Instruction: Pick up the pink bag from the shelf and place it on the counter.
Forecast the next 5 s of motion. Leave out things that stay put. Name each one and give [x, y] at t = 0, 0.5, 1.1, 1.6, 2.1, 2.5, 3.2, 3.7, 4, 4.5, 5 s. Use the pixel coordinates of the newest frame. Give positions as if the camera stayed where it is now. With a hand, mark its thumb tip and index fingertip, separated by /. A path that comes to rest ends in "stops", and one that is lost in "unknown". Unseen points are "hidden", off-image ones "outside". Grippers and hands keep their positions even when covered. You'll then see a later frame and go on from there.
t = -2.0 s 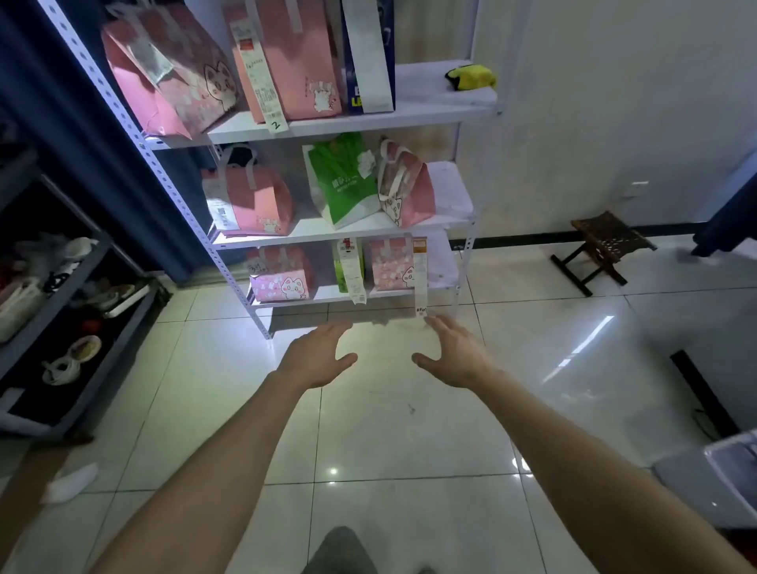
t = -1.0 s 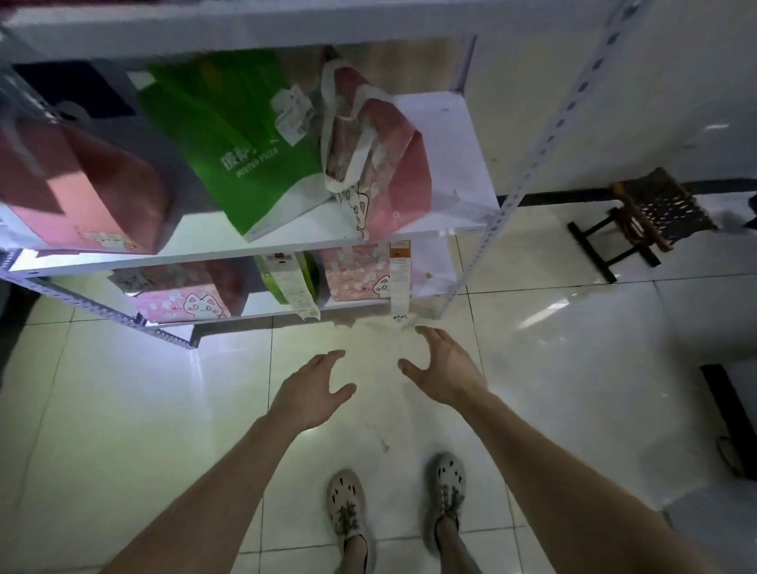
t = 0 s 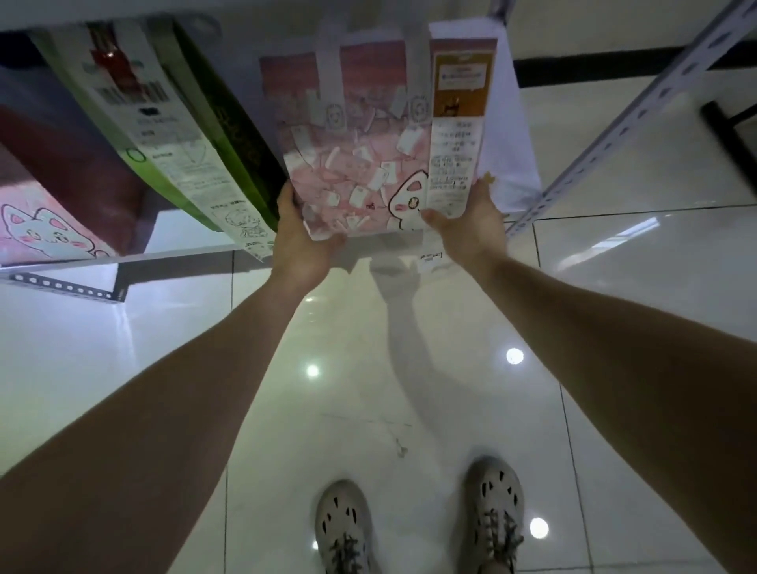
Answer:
pink patterned cat bag with receipt: [376, 140] [541, 328] hidden hidden hidden hidden hidden hidden hidden hidden hidden
left hand: [348, 234]/[294, 182] [382, 422]/[328, 337] unknown
right hand: [424, 209]/[457, 193] [567, 434]/[616, 422] unknown

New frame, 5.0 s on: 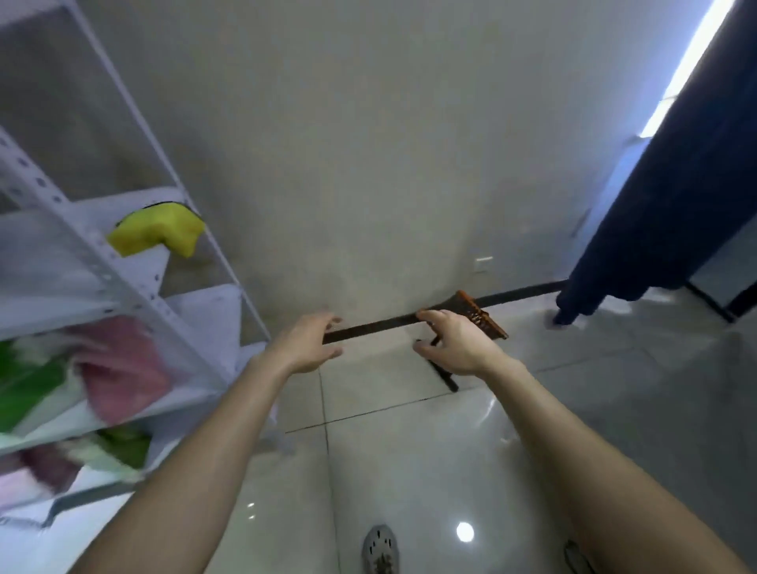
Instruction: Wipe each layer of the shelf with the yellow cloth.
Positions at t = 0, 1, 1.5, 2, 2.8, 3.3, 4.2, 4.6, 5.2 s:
yellow cloth with black trim: [159, 228] [159, 228] [149, 236] [146, 251] [106, 284] [54, 307] [97, 283] [56, 317] [100, 325]
left hand: [343, 349]/[341, 317] [177, 325]/[154, 308] [157, 304]/[119, 305] [98, 244]/[52, 260] [25, 210]/outside [22, 213]/outside [5, 206]/outside [8, 192]/outside [7, 192]/outside
right hand: [414, 343]/[421, 313] [228, 286]/[214, 270] [205, 228]/[172, 219] [165, 230]/[126, 225] [108, 258]/[75, 263] [57, 284]/[13, 292] [100, 258]/[61, 246] [64, 289]/[23, 288] [106, 287]/[68, 292]

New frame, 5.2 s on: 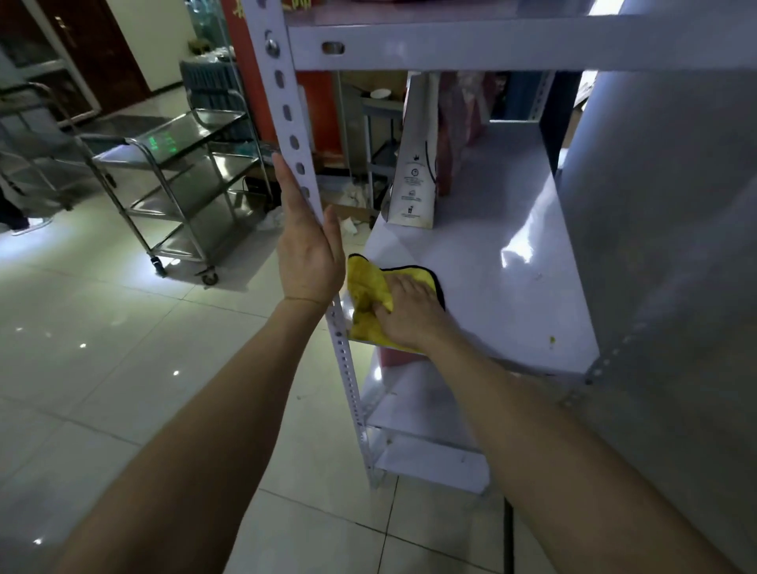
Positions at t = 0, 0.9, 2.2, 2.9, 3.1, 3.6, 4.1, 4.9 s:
yellow cloth with black trim: [390, 304] [532, 327] [528, 339] [521, 228] [522, 229] [493, 303] [388, 291] [515, 359]
left hand: [331, 199]/[270, 156] [425, 290]/[414, 261] [425, 292]/[412, 277] [421, 293]/[408, 274] [422, 293]/[410, 273] [420, 289]/[411, 275] [321, 269]/[294, 237] [337, 269]/[313, 226]
right hand: [377, 300]/[390, 275] [515, 320]/[545, 302] [513, 329]/[541, 310] [512, 223]/[531, 216] [514, 224]/[534, 217] [478, 299]/[505, 280] [368, 292]/[390, 270] [509, 341]/[531, 340]

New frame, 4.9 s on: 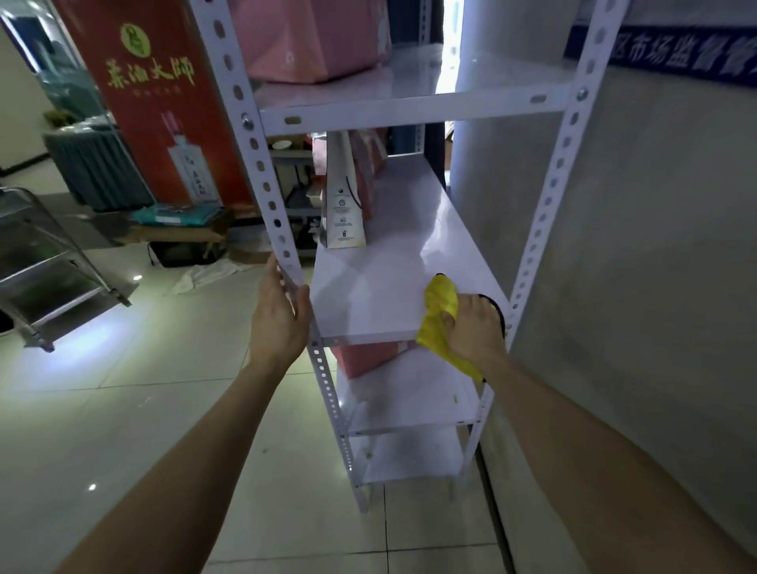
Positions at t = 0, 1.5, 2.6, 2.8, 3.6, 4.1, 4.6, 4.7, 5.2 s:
yellow cloth with black trim: [455, 324] [334, 74] [352, 101] [317, 96] [312, 104] [464, 97] [471, 72] [467, 66] [456, 66]
left hand: [306, 282]/[278, 252] [294, 202]/[256, 157] outside outside outside [271, 8]/outside [348, 49]/[336, 37] [351, 49]/[340, 39] [348, 45]/[340, 52]
right hand: [447, 311]/[462, 308] [313, 30]/[320, 46] [327, 72]/[311, 62] [284, 77]/[289, 77] [284, 79]/[282, 73] [447, 53]/[446, 54] [447, 56]/[466, 53] [439, 57]/[462, 50] [437, 60]/[454, 49]

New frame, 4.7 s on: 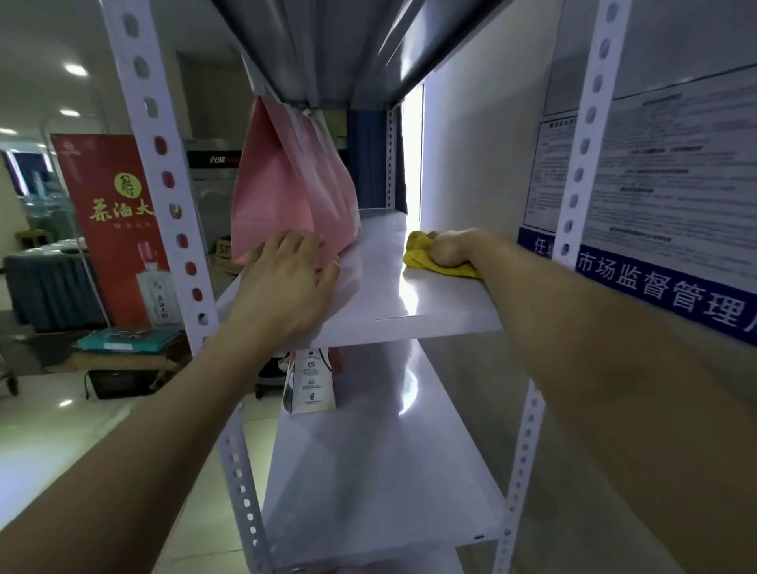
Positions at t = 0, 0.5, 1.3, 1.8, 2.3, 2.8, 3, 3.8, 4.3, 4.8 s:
yellow cloth with black trim: [435, 256] [424, 251] [439, 269] [431, 257] [438, 291] [335, 320] [460, 296] [379, 325] [434, 513] outside
left hand: [328, 259]/[318, 244] [326, 257]/[317, 256] [325, 262]/[320, 258] [324, 256]/[314, 260] [289, 304]/[285, 270] [250, 410]/[230, 375] [249, 413]/[230, 385] [247, 408]/[230, 395] [252, 522]/[238, 486] outside
right hand: [411, 251]/[429, 239] [407, 249]/[422, 236] [421, 256]/[426, 244] [407, 252]/[422, 240] [403, 282]/[406, 291] [304, 302]/[301, 297] [430, 277]/[427, 286] [357, 287]/[358, 270] [446, 496]/[440, 443] outside

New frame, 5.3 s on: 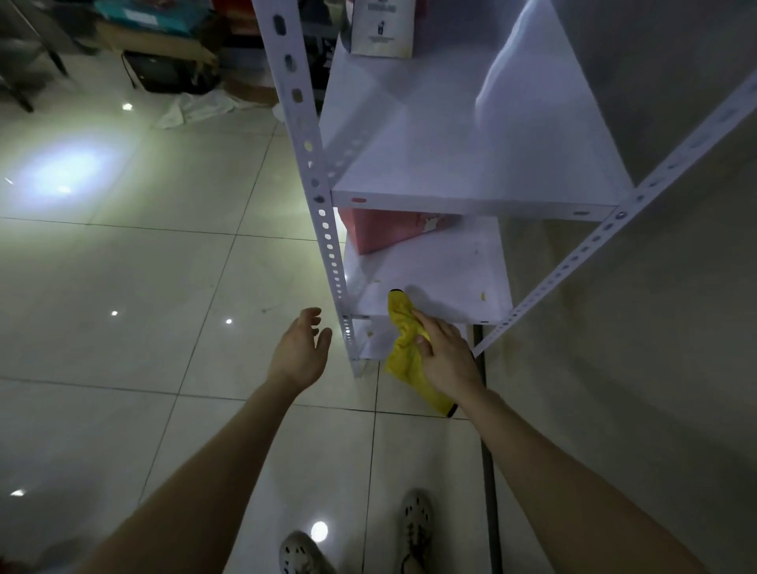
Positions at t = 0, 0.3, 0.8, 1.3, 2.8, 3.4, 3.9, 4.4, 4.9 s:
yellow cloth with black trim: [414, 353] [410, 317] [413, 288] [409, 293] [466, 282] [475, 247] [453, 292] [371, 291] [463, 275]
left hand: [327, 328]/[317, 311] [332, 326]/[323, 308] [355, 329]/[337, 308] [351, 320]/[341, 304] [406, 322]/[404, 285] [404, 327]/[406, 287] [351, 306]/[330, 289] [340, 284]/[323, 272] [343, 279]/[320, 262]
right hand: [422, 336]/[416, 309] [411, 307]/[404, 284] [413, 289]/[401, 273] [397, 296]/[393, 270] [458, 276]/[463, 256] [460, 243]/[478, 222] [436, 286]/[443, 263] [361, 292]/[355, 275] [449, 268]/[458, 250]

